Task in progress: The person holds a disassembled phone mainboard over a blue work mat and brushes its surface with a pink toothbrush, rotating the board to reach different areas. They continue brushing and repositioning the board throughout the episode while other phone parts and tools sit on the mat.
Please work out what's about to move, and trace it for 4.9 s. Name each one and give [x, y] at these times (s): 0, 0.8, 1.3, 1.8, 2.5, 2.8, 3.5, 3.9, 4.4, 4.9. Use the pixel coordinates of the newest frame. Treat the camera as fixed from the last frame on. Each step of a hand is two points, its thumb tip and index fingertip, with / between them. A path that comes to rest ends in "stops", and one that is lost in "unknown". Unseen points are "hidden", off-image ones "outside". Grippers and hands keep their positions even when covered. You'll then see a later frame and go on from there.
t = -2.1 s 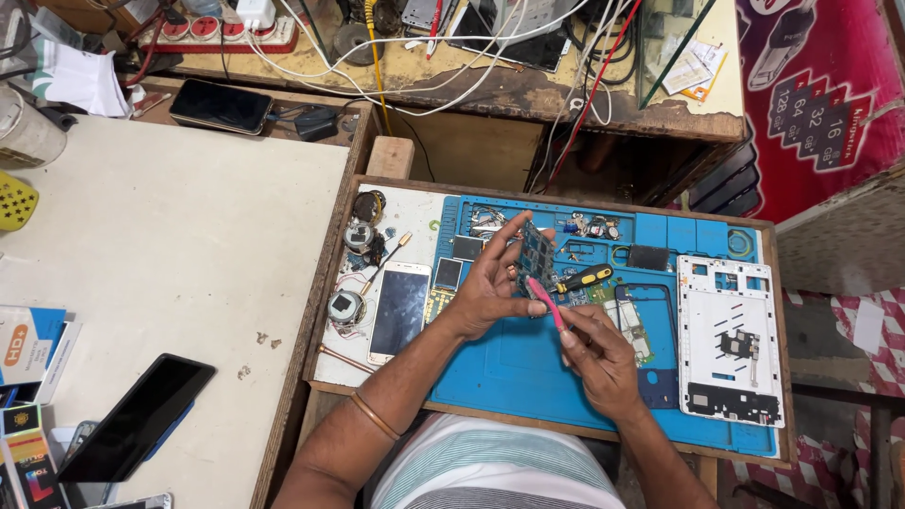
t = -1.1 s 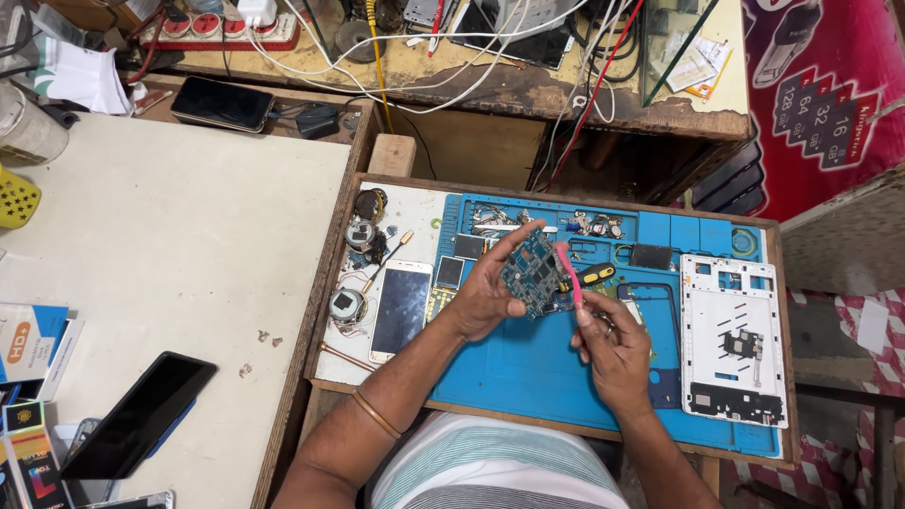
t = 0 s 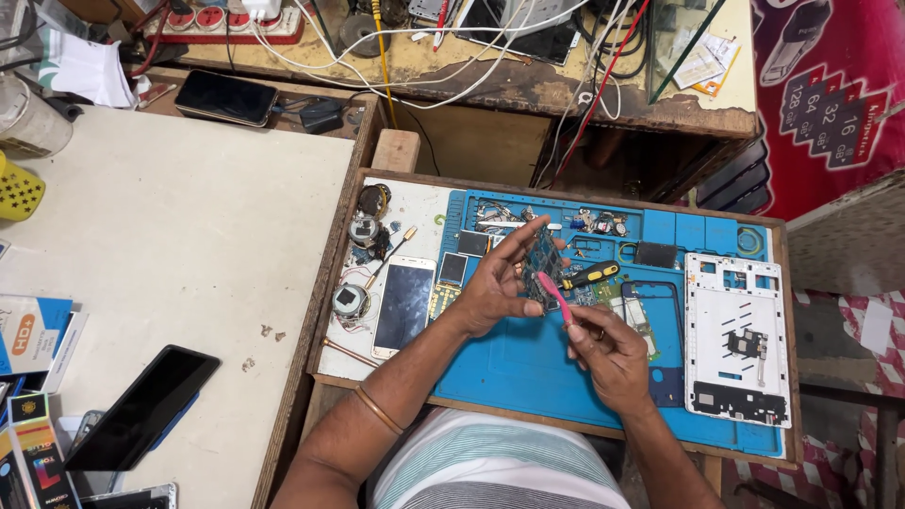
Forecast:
dark green phone mainboard: [543, 267] [533, 254] [546, 283] [533, 262] [542, 264] [552, 270] [519, 247] [557, 299] [571, 300] [577, 296]
pink toothbrush: [564, 308] [564, 301] [579, 291] [575, 290] [567, 311] [577, 304] [573, 301] [626, 294] [640, 308] [638, 307]
left hand: [541, 313]/[546, 219] [540, 293]/[530, 211] [545, 333]/[553, 233] [532, 302]/[534, 214] [546, 304]/[537, 215] [553, 320]/[550, 230] [490, 254]/[526, 211] [524, 300]/[568, 259] [540, 299]/[565, 284] [548, 292]/[553, 257]
right hand: [575, 333]/[569, 309] [575, 329]/[570, 305] [586, 317]/[582, 294] [583, 316]/[579, 293] [578, 331]/[573, 308] [585, 328]/[581, 305] [581, 324]/[577, 301] [604, 317]/[600, 292] [600, 319]/[603, 312] [600, 315]/[606, 309]

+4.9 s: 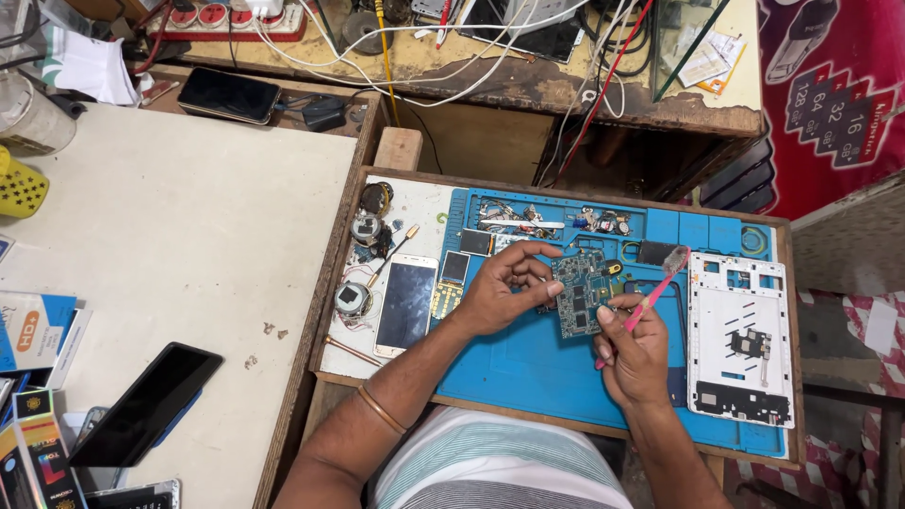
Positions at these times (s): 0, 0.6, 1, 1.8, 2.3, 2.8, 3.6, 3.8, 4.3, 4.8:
dark green phone mainboard: [583, 294] [580, 297] [581, 298] [578, 301] [577, 304] [574, 303] [568, 308] [571, 306] [583, 294] [585, 294]
left hand: [554, 290]/[560, 255] [559, 297]/[559, 258] [564, 371]/[563, 253] [568, 361]/[557, 257] [564, 368]/[565, 257] [563, 367]/[562, 256] [560, 374]/[567, 264] [562, 373]/[569, 261] [567, 360]/[563, 247] [566, 358]/[559, 248]

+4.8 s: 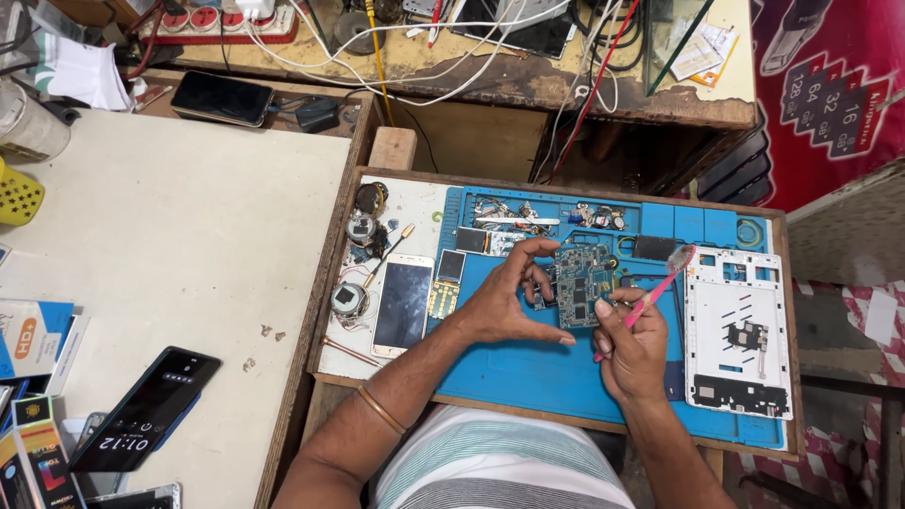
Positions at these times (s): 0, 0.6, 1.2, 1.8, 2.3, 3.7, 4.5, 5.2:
left hand: [565, 348]/[556, 241] [563, 346]/[553, 244] [561, 352]/[559, 246] [562, 350]/[555, 249] [562, 356]/[561, 250] [570, 332]/[557, 258] stops

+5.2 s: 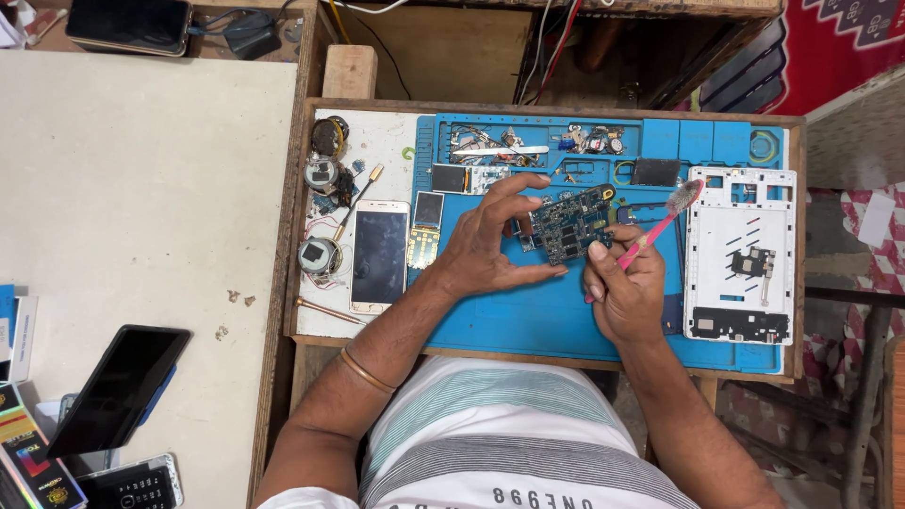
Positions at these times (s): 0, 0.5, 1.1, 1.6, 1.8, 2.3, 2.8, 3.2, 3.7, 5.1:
dark green phone mainboard: [568, 226] [574, 222] [573, 224] [572, 223] [570, 223] [568, 226] [564, 231] [581, 218] [591, 216] [580, 223]
left hand: [560, 281]/[537, 197] [563, 280]/[542, 193] [566, 286]/[549, 187] [565, 291]/[557, 183] [563, 290]/[555, 182] [565, 294]/[564, 179] [562, 298]/[561, 184] [566, 289]/[559, 176] [567, 284]/[555, 170] [564, 292]/[555, 182]

